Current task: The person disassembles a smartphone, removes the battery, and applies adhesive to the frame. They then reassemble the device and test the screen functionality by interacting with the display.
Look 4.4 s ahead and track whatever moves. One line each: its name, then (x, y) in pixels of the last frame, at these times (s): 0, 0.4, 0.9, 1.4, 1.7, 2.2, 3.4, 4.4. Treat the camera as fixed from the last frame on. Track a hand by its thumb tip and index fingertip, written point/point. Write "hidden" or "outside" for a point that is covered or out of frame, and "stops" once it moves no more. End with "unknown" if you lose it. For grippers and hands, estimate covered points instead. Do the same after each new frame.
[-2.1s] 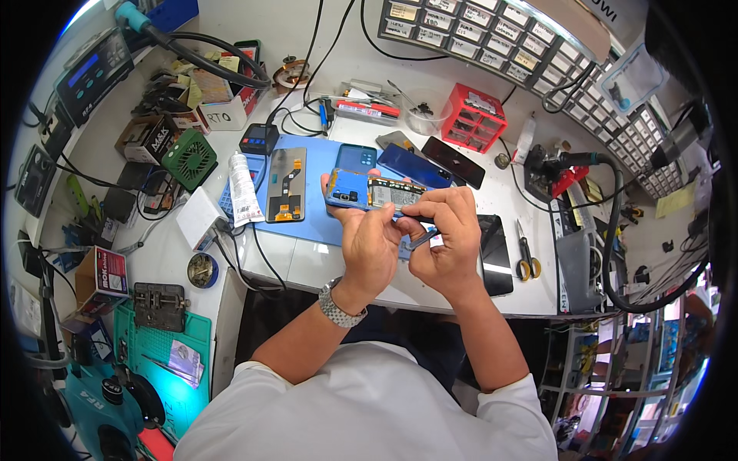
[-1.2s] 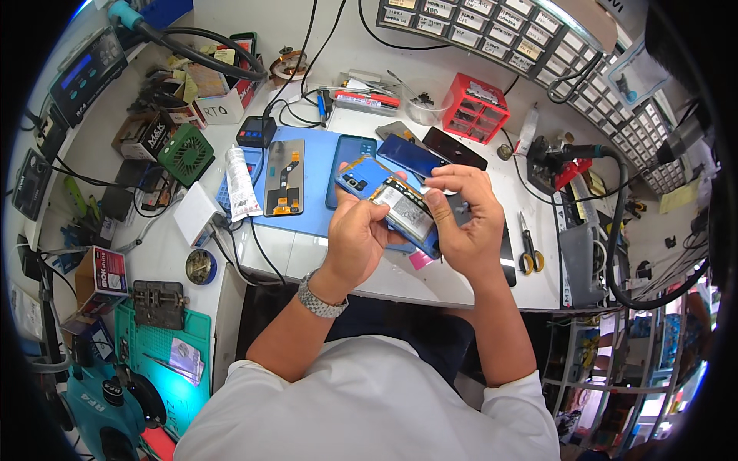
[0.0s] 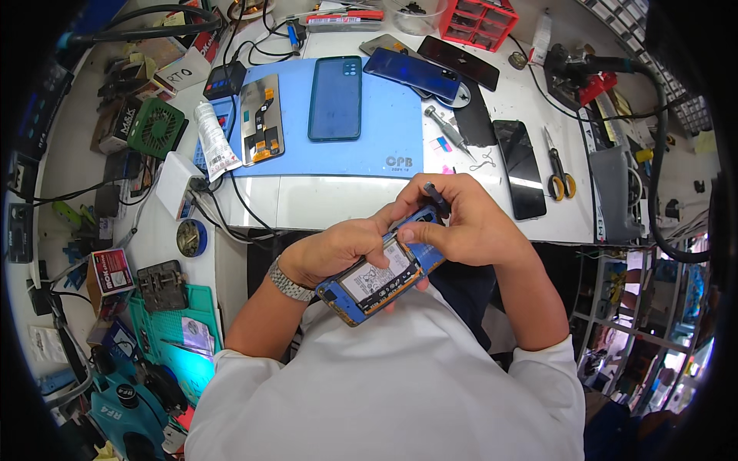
blue smartphone with exposed battery: (382, 269) (371, 170) (371, 126) (393, 108) (412, 125) (398, 136) stops
metal tweezers: (437, 197) (427, 125) (442, 129) (470, 113) (470, 122) (440, 139) (378, 193) (415, 190)
small blue phone side button: hidden hidden hidden hidden hidden (310, 192) (353, 206) (369, 175)
left hand: (378, 260)/(420, 207) (357, 153)/(393, 119) (341, 117)/(373, 79) (298, 116)/(315, 73) (291, 130)/(315, 83) (310, 177)/(335, 111) (339, 179)/(372, 132) (346, 173)/(359, 155)
right hand: (402, 238)/(398, 219) (383, 173)/(414, 110) (386, 142)/(399, 121) (416, 115)/(428, 97) (432, 132)/(441, 116) (421, 151)/(429, 133) (375, 198)/(380, 189) (387, 184)/(392, 179)

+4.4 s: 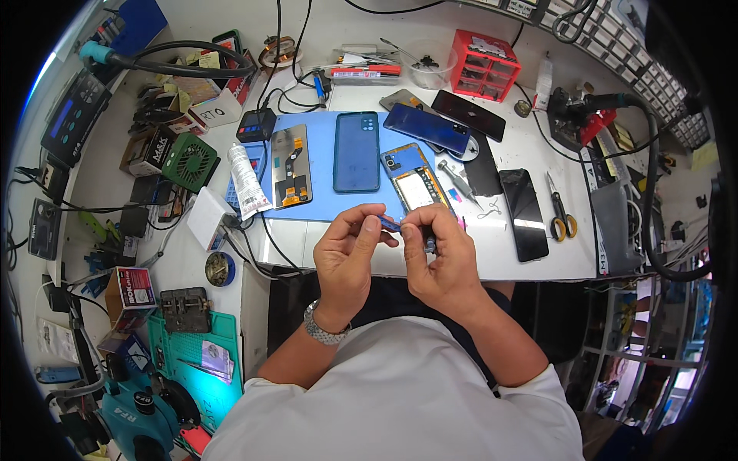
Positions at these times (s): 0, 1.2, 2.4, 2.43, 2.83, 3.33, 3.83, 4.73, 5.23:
metal tweezers: (429, 239) (428, 257) (447, 250) (448, 249) (446, 253) (437, 254) (425, 267) (491, 208) (544, 224)
small blue phone side button: (390, 225) (392, 239) (399, 248) (399, 250) (401, 250) (409, 255) (395, 233) hidden hidden
left hand: (370, 223)/(381, 207) (382, 236)/(388, 229) (392, 250)/(393, 243) (392, 251)/(393, 244) (393, 248)/(397, 242) (404, 253)/(405, 247) (377, 224)/(386, 221) (401, 191)/(438, 173) (400, 189)/(424, 165)
right hand: (404, 233)/(409, 228) (412, 245)/(410, 240) (406, 252)/(410, 248) (406, 253)/(410, 250) (413, 254)/(413, 251) (412, 261)/(418, 251) (414, 249)/(413, 234) (490, 218)/(498, 210) (532, 220)/(538, 216)

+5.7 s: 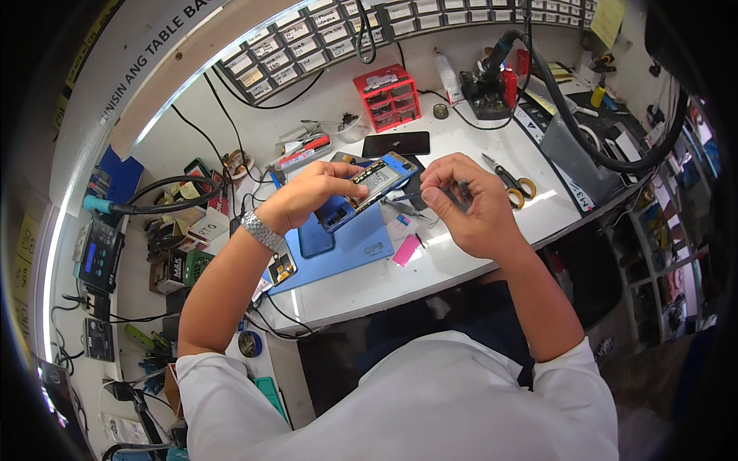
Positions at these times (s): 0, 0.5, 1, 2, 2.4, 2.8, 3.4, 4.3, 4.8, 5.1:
blue smartphone with exposed battery: (368, 190) (360, 187) (363, 188) (363, 194) (361, 196) (360, 198) (357, 201) (351, 228) (351, 230) (350, 235)
metal tweezers: (427, 194) (401, 167) (400, 168) (404, 166) (405, 170) (411, 171) (395, 191) (383, 206) (380, 211) (380, 217)
left hand: (362, 190)/(368, 175) (343, 200)/(363, 178) (345, 201)/(366, 183) (362, 205)/(369, 192) (356, 205)/(366, 195) (353, 204)/(359, 197) (368, 204)/(366, 198) (349, 223)/(350, 231) (346, 228)/(352, 229) (356, 232)/(360, 223)
right hand: (427, 196)/(429, 188) (390, 189)/(390, 180) (390, 186)/(390, 183) (387, 192)/(386, 182) (382, 195)/(381, 181) (387, 194)/(382, 183) (387, 196)/(385, 188) (377, 219)/(376, 210) (378, 220)/(376, 213) (388, 223)/(376, 222)

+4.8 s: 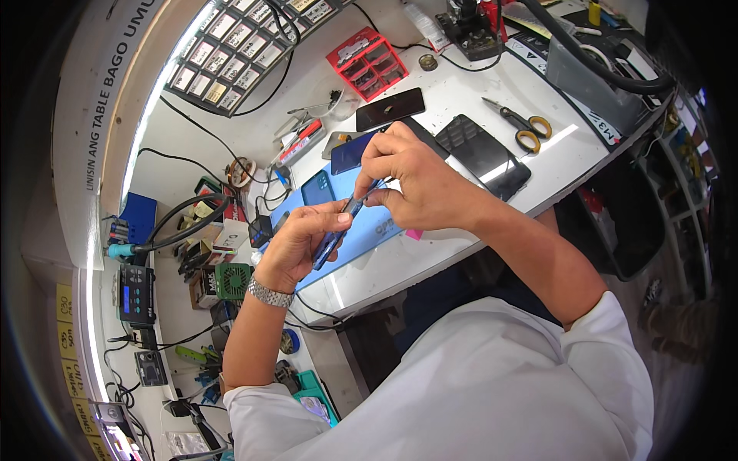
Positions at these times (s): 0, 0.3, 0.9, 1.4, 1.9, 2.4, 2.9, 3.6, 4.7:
blue smartphone with exposed battery: (345, 219) (344, 225) (342, 233) (341, 234) (342, 234) (339, 235) (343, 230) (334, 234) (343, 230)
metal tweezers: (371, 191) (373, 198) (370, 211) (366, 209) (364, 217) (360, 210) (365, 202) (369, 214) (399, 199)
left hand: (342, 217)/(354, 213) (351, 220)/(361, 206) (356, 238)/(359, 207) (349, 235)/(358, 216) (352, 236)/(359, 212) (342, 233)/(354, 214) (341, 226)/(351, 209) (340, 232)/(350, 214) (344, 223)/(360, 221)
right hand: (372, 201)/(367, 195) (384, 202)/(369, 204) (380, 219)/(374, 214) (374, 217)/(367, 211) (373, 221)/(372, 216) (373, 211)/(365, 208) (382, 203)/(359, 206) (372, 211)/(356, 216) (382, 200)/(358, 206)

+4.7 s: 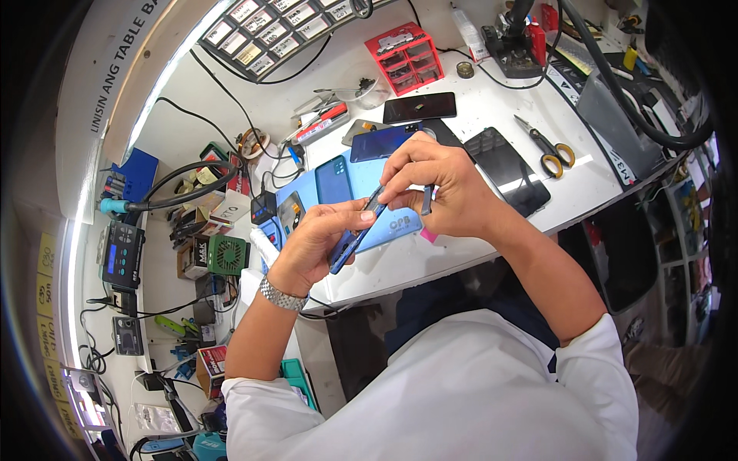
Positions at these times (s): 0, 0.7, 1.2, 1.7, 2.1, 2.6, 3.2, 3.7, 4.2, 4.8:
blue smartphone with exposed battery: (363, 220) (359, 216) (365, 213) (364, 217) (364, 218) (361, 196) (333, 195) (400, 251) (386, 262) (394, 259)
metal tweezers: (428, 198) (434, 194) (426, 200) (427, 211) (433, 203) (454, 191) (434, 216) (443, 187) (404, 208) (429, 239)
left hand: (367, 213)/(378, 213) (354, 217)/(367, 213) (382, 230)/(356, 200) (385, 237)/(347, 205) (382, 240)/(345, 208) (269, 224)/(304, 185) (319, 210)/(324, 184) (367, 250)/(398, 233) (387, 279)/(397, 251) (391, 278)/(397, 250)
right hand: (410, 196)/(387, 198) (398, 188)/(388, 180) (389, 213)/(393, 217) (389, 219)/(393, 221) (391, 220)/(392, 215) (397, 196)/(400, 192) (391, 235)/(394, 232) (401, 202)/(400, 186) (401, 251)/(377, 240) (419, 248)/(385, 238)

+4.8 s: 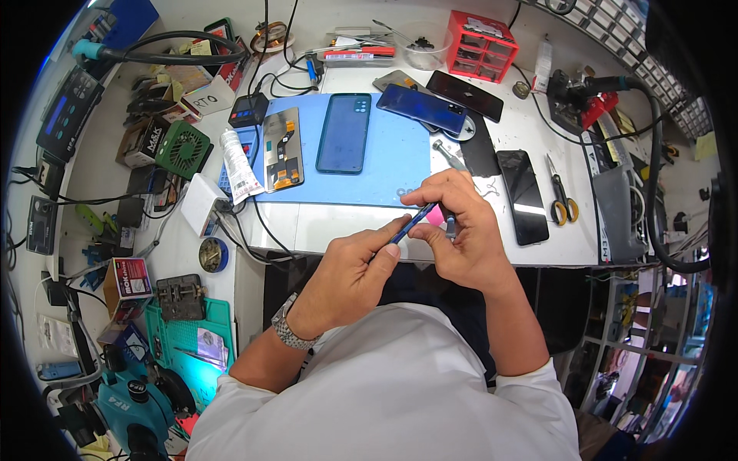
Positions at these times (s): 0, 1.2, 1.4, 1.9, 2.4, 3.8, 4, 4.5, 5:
blue smartphone with exposed battery: (404, 230) (411, 234) (413, 243) (442, 270) (434, 265) (366, 230) (377, 233) stops
metal tweezers: (451, 226) (468, 266) (472, 297) (492, 336) (483, 335) (431, 185) (431, 185) (431, 185) hidden
silver precision screwdriver: (453, 159) (453, 159) (453, 159) (453, 159) (453, 159) (453, 159) (454, 160) (444, 105) (377, 128)
left hand: (393, 250)/(403, 221) (380, 264)/(402, 227) (386, 281)/(394, 220) (405, 319)/(392, 228) (400, 315)/(389, 220) (336, 232)/(368, 219) (346, 233)/(378, 225) stops
right hand: (435, 230)/(410, 205) (424, 239)/(418, 229) (430, 260)/(422, 258) (444, 288)/(450, 306) (439, 286)/(445, 308) (457, 178)/(451, 162) (463, 166)/(462, 149) (433, 111)/(463, 83) (370, 138)/(390, 107)

